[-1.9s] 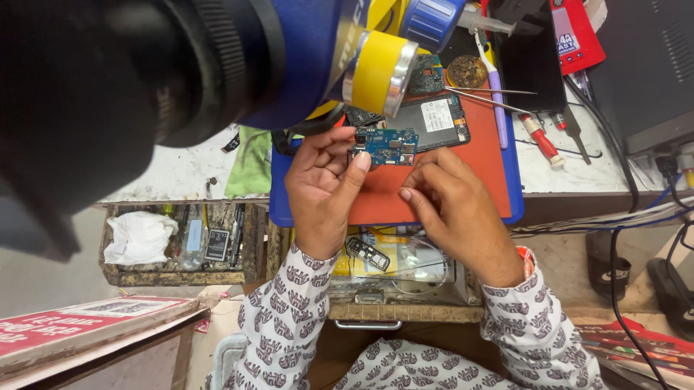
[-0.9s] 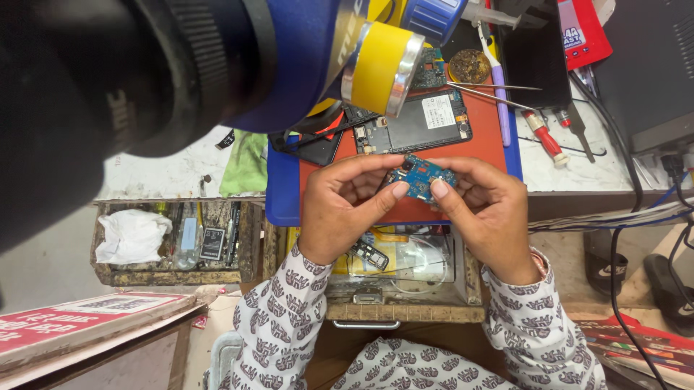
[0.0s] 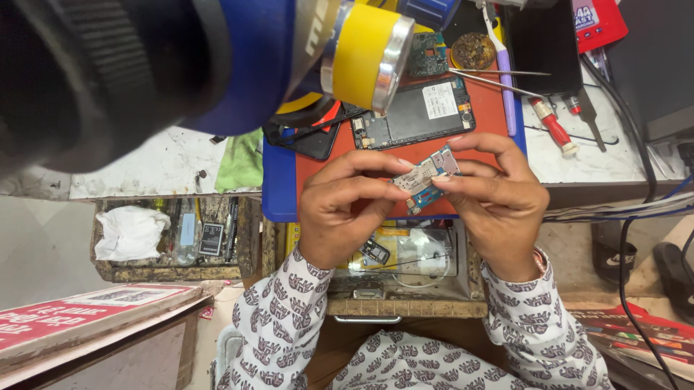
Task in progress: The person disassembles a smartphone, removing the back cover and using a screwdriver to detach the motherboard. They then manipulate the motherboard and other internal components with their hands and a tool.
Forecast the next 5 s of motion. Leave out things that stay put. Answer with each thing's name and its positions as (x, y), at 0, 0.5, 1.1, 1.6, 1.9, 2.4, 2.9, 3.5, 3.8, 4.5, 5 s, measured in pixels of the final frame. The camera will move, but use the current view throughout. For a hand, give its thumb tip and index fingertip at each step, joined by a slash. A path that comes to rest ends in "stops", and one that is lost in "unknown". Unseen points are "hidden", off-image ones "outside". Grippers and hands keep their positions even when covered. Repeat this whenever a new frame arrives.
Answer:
blue phone motherboard: (427, 179) (426, 181) (399, 162) (385, 156) (341, 148) (361, 144) (368, 139) (380, 140) (382, 140) (380, 151) (383, 157)
left hand: (396, 195)/(404, 193) (399, 201)/(412, 192) (386, 169)/(381, 151) (371, 166)/(364, 146) (332, 158)/(320, 143) (350, 150)/(337, 128) (366, 155)/(360, 132) (372, 167)/(368, 134) (376, 164)/(370, 133) (385, 163)/(384, 132) (380, 166)/(371, 136)
right hand: (439, 185)/(440, 177) (445, 180)/(439, 164) (442, 275)/(447, 261) (443, 267)/(445, 264) (435, 280)/(436, 268) (415, 129)/(425, 116) (374, 156)/(382, 145) (386, 148)/(396, 136) (400, 145)/(413, 135) (394, 150)/(408, 132) (397, 150)/(410, 120)

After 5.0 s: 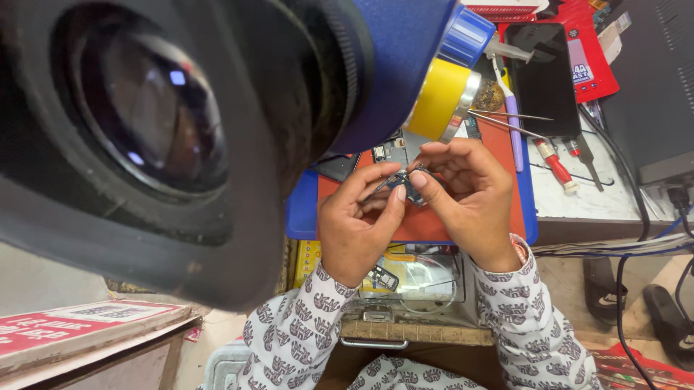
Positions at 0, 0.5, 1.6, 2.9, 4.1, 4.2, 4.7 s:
blue phone motherboard: (406, 183) (416, 194) (399, 163) (459, 198) (463, 221) (468, 225) (472, 226)
left hand: (403, 191)/(397, 163) (414, 198)/(408, 162) (381, 176)/(366, 143) (458, 282)/(404, 167) (459, 275)/(440, 221) (464, 288)/(446, 225) (465, 277)/(458, 233)
right hand: (418, 178)/(432, 151) (423, 168)/(431, 144) (436, 166)/(437, 134) (472, 200)/(491, 189) (464, 193)/(488, 208) (466, 191)/(487, 208) (469, 189)/(488, 207)

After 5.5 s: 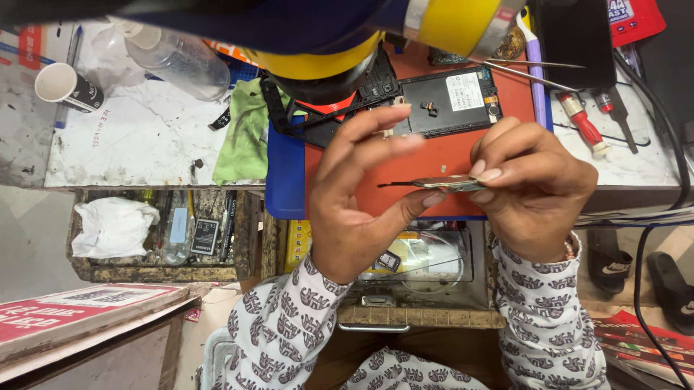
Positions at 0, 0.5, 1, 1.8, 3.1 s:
blue phone motherboard: (450, 183) (447, 188) (448, 188) (445, 187) (452, 158)
left hand: (438, 197)/(415, 143) (432, 201)/(427, 189) (432, 198)/(426, 186) (432, 199)/(428, 183) (441, 202)/(432, 143)
right hand: (466, 193)/(485, 176) (451, 195)/(470, 185) (451, 199)/(469, 183) (451, 199)/(468, 182) (469, 153)/(473, 139)

